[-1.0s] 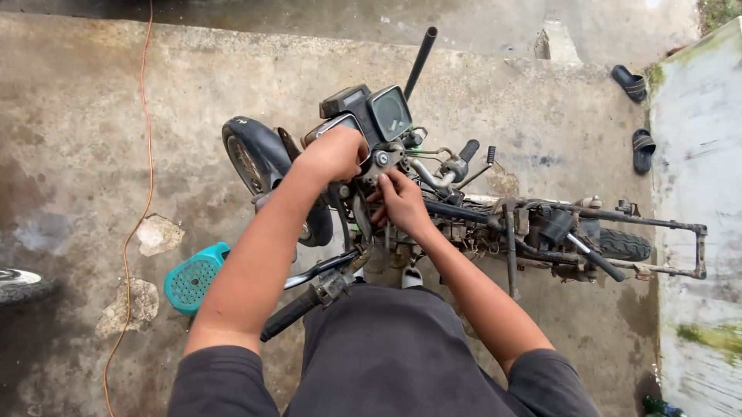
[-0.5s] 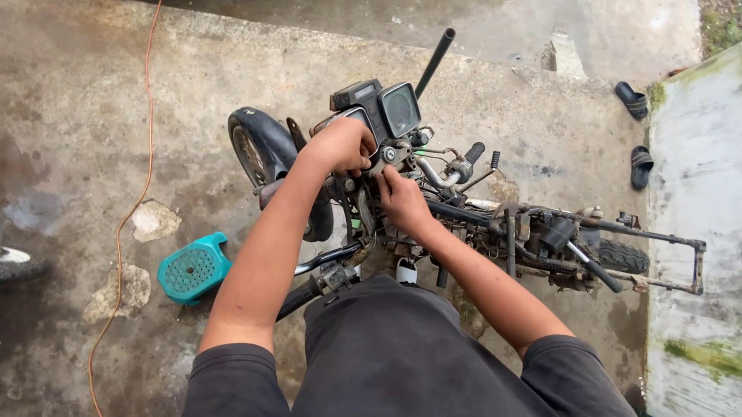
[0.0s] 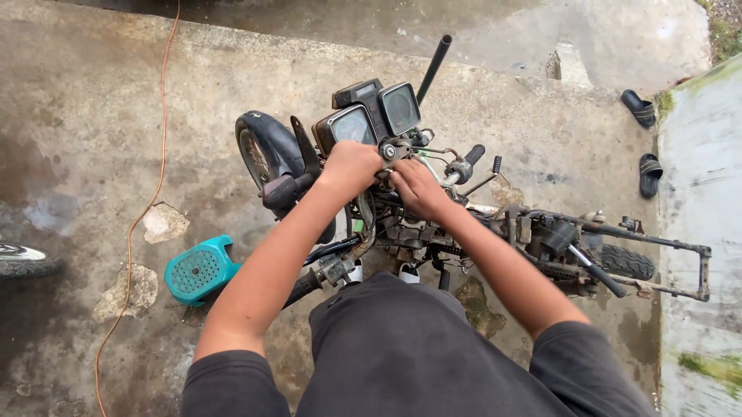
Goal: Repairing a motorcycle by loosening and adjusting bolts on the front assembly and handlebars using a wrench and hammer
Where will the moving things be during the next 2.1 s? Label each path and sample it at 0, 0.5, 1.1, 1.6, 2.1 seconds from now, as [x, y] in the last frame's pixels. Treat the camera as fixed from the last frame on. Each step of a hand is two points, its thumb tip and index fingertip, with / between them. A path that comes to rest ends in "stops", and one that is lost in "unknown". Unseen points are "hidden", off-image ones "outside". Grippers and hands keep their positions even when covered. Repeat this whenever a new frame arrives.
long silver wrench: [397, 185] [399, 170] [357, 175] [409, 204] [359, 117]
left hand: [374, 180]/[370, 167] [366, 170]/[364, 176] [288, 236]/[281, 240] [387, 178]/[388, 173] [364, 172]/[346, 186]
right hand: [393, 171]/[390, 169] [426, 161]/[426, 173] [310, 188]/[315, 184] [427, 233]/[419, 227] [352, 100]/[356, 116]

